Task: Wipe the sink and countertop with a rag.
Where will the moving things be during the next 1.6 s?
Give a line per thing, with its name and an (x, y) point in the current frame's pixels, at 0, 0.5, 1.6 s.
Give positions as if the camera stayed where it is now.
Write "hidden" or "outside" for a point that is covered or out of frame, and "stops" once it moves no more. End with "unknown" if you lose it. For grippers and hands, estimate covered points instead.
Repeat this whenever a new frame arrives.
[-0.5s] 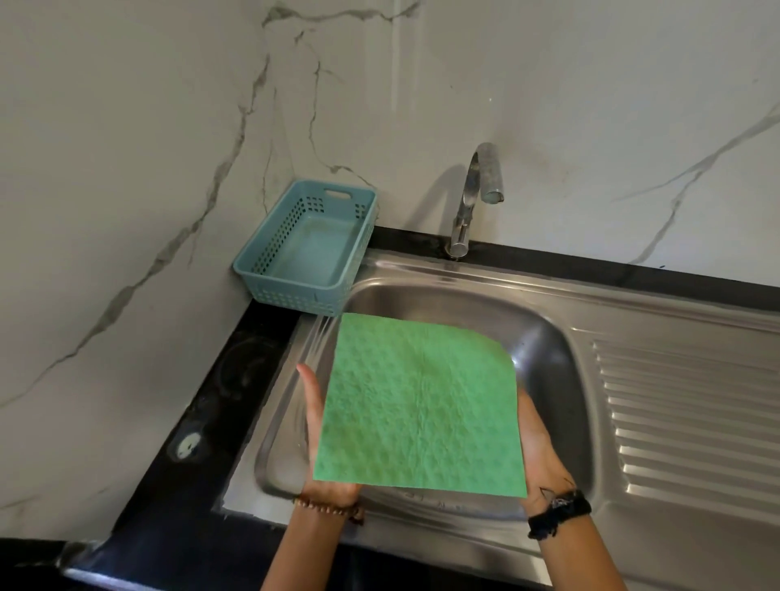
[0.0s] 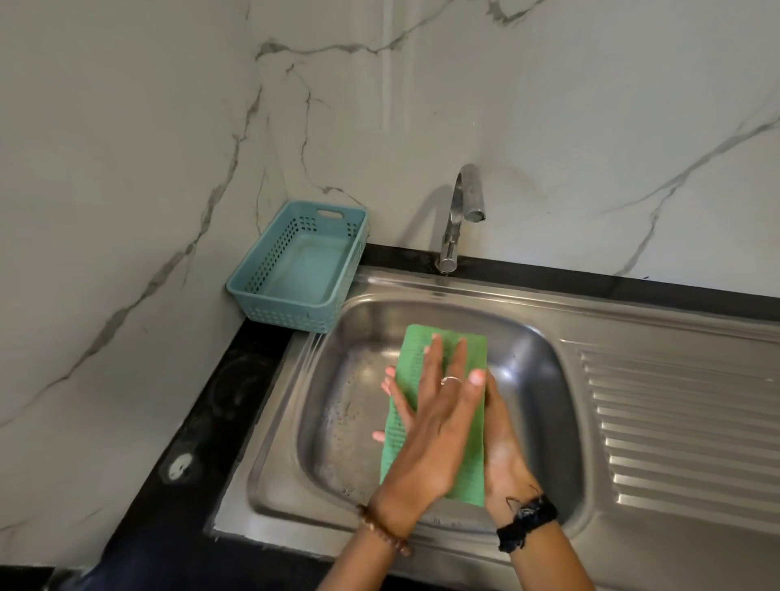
green sponge cloth: hidden (443, 446) (313, 276)

